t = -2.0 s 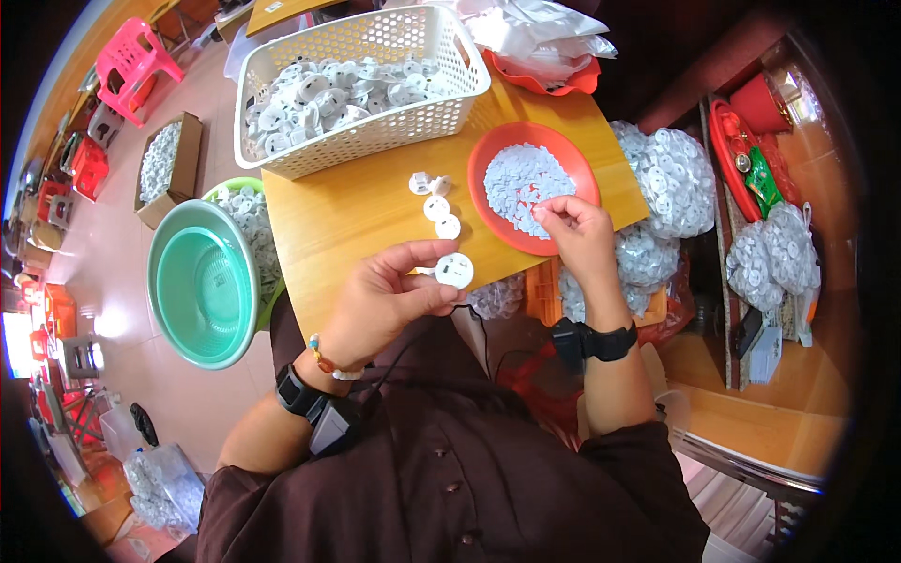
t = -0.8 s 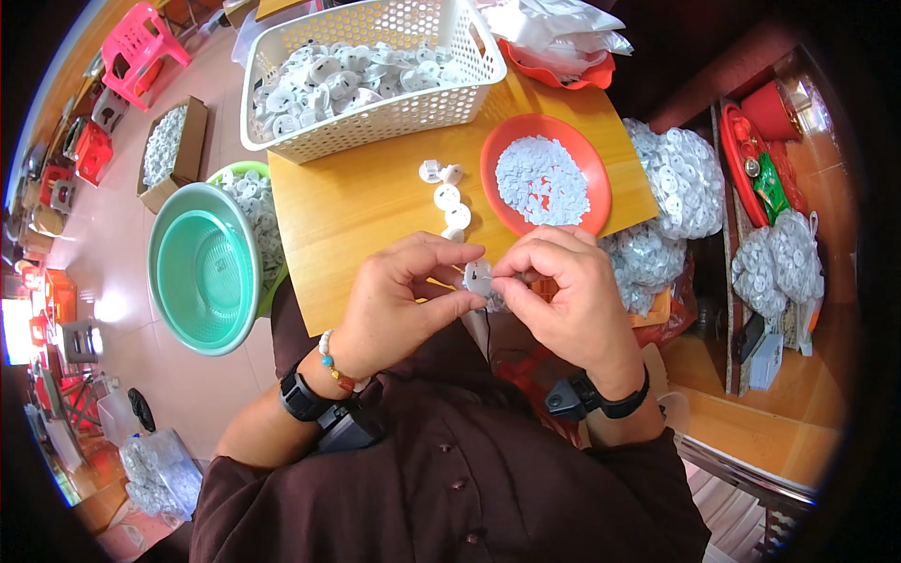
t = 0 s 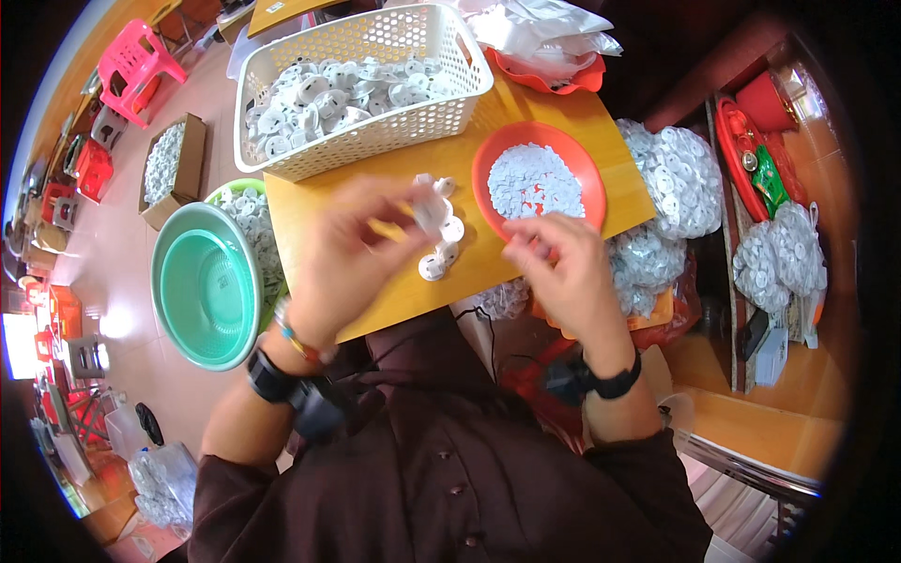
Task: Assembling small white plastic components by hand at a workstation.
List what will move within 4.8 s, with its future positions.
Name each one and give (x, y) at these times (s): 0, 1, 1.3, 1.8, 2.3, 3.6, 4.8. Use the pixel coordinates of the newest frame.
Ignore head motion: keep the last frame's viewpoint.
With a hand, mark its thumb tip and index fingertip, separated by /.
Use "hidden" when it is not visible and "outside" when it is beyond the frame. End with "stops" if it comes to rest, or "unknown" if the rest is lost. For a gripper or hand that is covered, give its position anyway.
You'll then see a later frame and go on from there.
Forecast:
round white plastic component: (445, 208) (425, 216) (420, 243) (462, 276) (458, 283) (459, 291) hidden
round white plastic component: (452, 229) (452, 229) (452, 229) (452, 229) (452, 229) (452, 229) (422, 209)
left hand: (426, 232)/(425, 185) (418, 222)/(417, 209) (414, 244)/(411, 236) (451, 305)/(459, 255) (458, 309)/(454, 261) (457, 313)/(458, 272) (415, 205)/(410, 208)
right hand: (517, 253)/(519, 238) (545, 214)/(544, 201) (545, 220)/(541, 207) (487, 278)/(498, 274) (476, 280)/(486, 276) (476, 289)/(484, 288) (540, 204)/(538, 198)

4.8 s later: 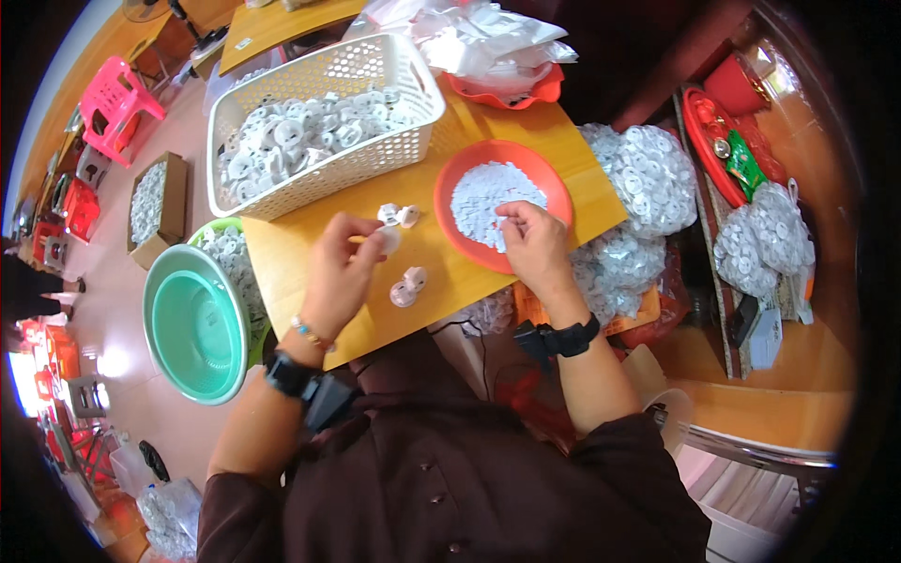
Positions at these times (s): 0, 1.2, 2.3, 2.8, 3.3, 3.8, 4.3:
round white plastic component: (386, 241) (425, 318) (423, 307) hidden hidden hidden hidden
round white plastic component: (415, 277) (415, 277) (415, 277) (415, 277) (401, 255) (422, 288) (438, 299)
left hand: (381, 237)/(376, 240) (421, 338)/(430, 295) (415, 322)/(422, 281) (368, 222)/(364, 187) (405, 260)/(398, 247) (423, 286)/(417, 277) (436, 300)/(441, 282)
right hand: (504, 222)/(502, 216) (452, 319)/(453, 321) (452, 306)/(451, 296) (492, 232)/(495, 225) (502, 223)/(505, 221) (495, 225)/(500, 220) (503, 228)/(503, 223)

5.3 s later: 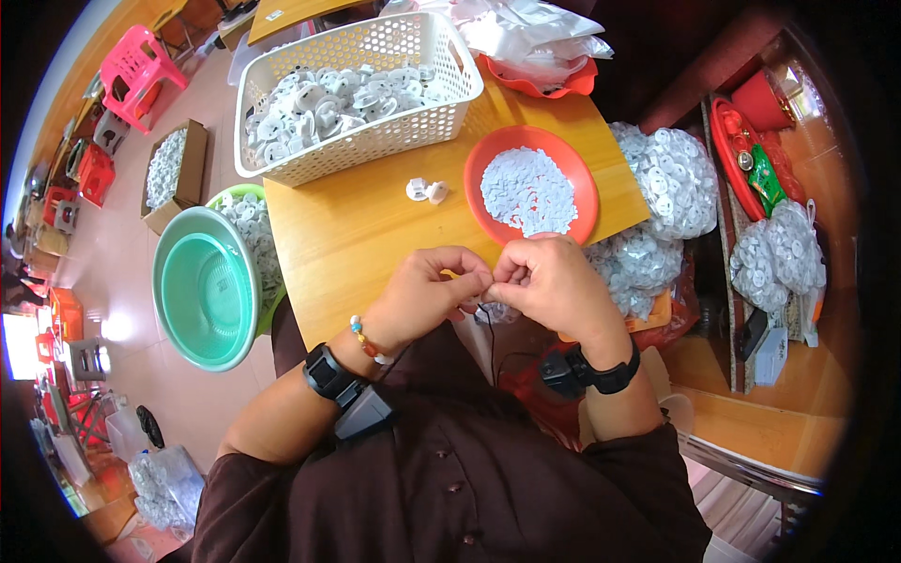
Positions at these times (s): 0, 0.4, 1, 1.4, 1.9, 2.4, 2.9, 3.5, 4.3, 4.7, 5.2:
round white plastic component: (473, 273) (479, 271) (473, 281) (471, 275) (440, 222) hidden hidden hidden hidden hidden hidden
round white plastic component: (423, 267) (423, 267) (423, 267) (423, 267) (423, 267) (423, 267) (425, 262) (459, 277) (468, 274) (475, 276) (471, 284)
left hand: (482, 276)/(486, 278) (467, 275)/(480, 253) (476, 299)/(478, 262) (471, 296)/(475, 258) (433, 237)/(437, 196) (396, 220)/(391, 184) (426, 271)/(424, 257) (441, 274)/(460, 262) (446, 278)/(465, 261) (456, 281)/(474, 261) (461, 292)/(476, 270)
right hand: (496, 286)/(508, 279) (502, 266)/(510, 267) (497, 278)/(504, 281) (496, 277)/(503, 278) (508, 244)/(510, 237) (520, 209)/(523, 209) (533, 207)/(532, 203) (543, 208)/(544, 198) (536, 212)/(537, 214) (495, 275)/(506, 272) (493, 287)/(498, 286)

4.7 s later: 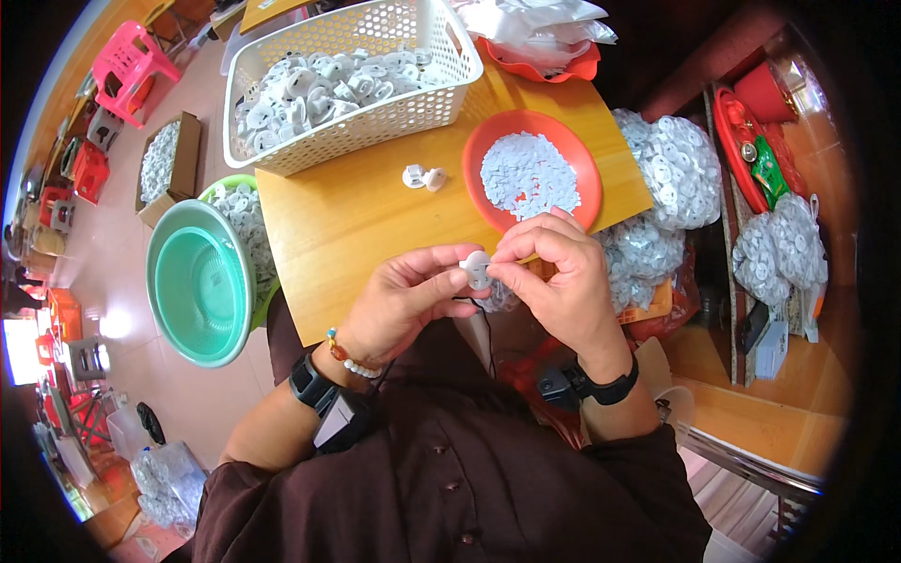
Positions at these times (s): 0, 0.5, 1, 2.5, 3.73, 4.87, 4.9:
round white plastic component: (435, 179) (435, 179) (435, 179) (432, 193) (475, 270) stops
left hand: (455, 272)/(475, 251) (461, 284)/(477, 261) (459, 283)/(476, 262) (424, 209)/(438, 176) (473, 295)/(478, 246) stops
right hand: (497, 266)/(508, 263) (495, 279)/(500, 278) (496, 277)/(501, 279) (531, 202)/(535, 203) (519, 250)/(511, 233) (516, 260)/(504, 249) (512, 264)/(501, 253)

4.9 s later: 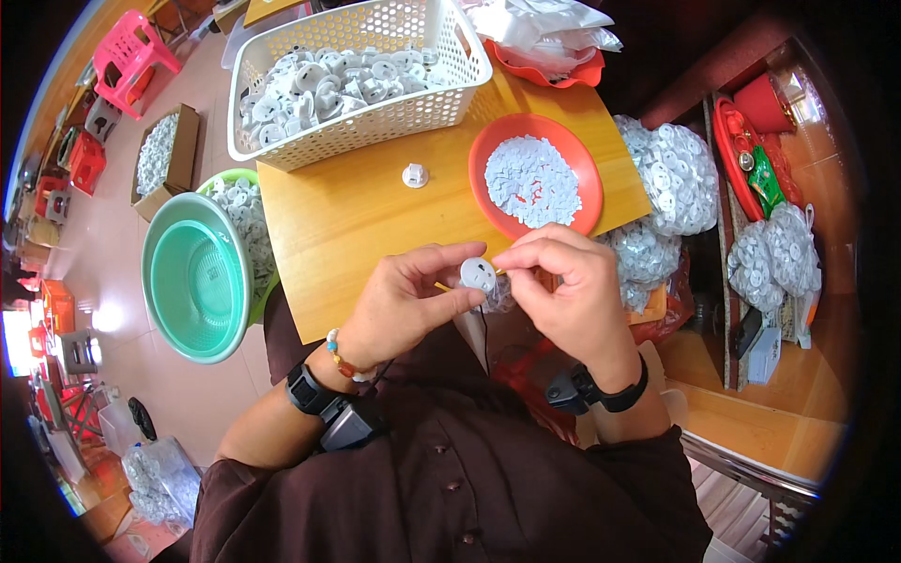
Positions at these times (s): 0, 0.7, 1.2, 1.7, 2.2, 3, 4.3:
left hand: (476, 299)/(480, 248) (470, 294)/(475, 259) (471, 292)/(476, 259) (475, 295)/(480, 261) (471, 290)/(478, 255) (473, 295)/(488, 261) (417, 194)/(416, 171)
right hand: (517, 265)/(507, 254) (500, 280)/(501, 275) (504, 280)/(508, 277) (496, 284)/(501, 281) (497, 282)/(507, 274) (506, 282)/(511, 278) (529, 204)/(527, 205)

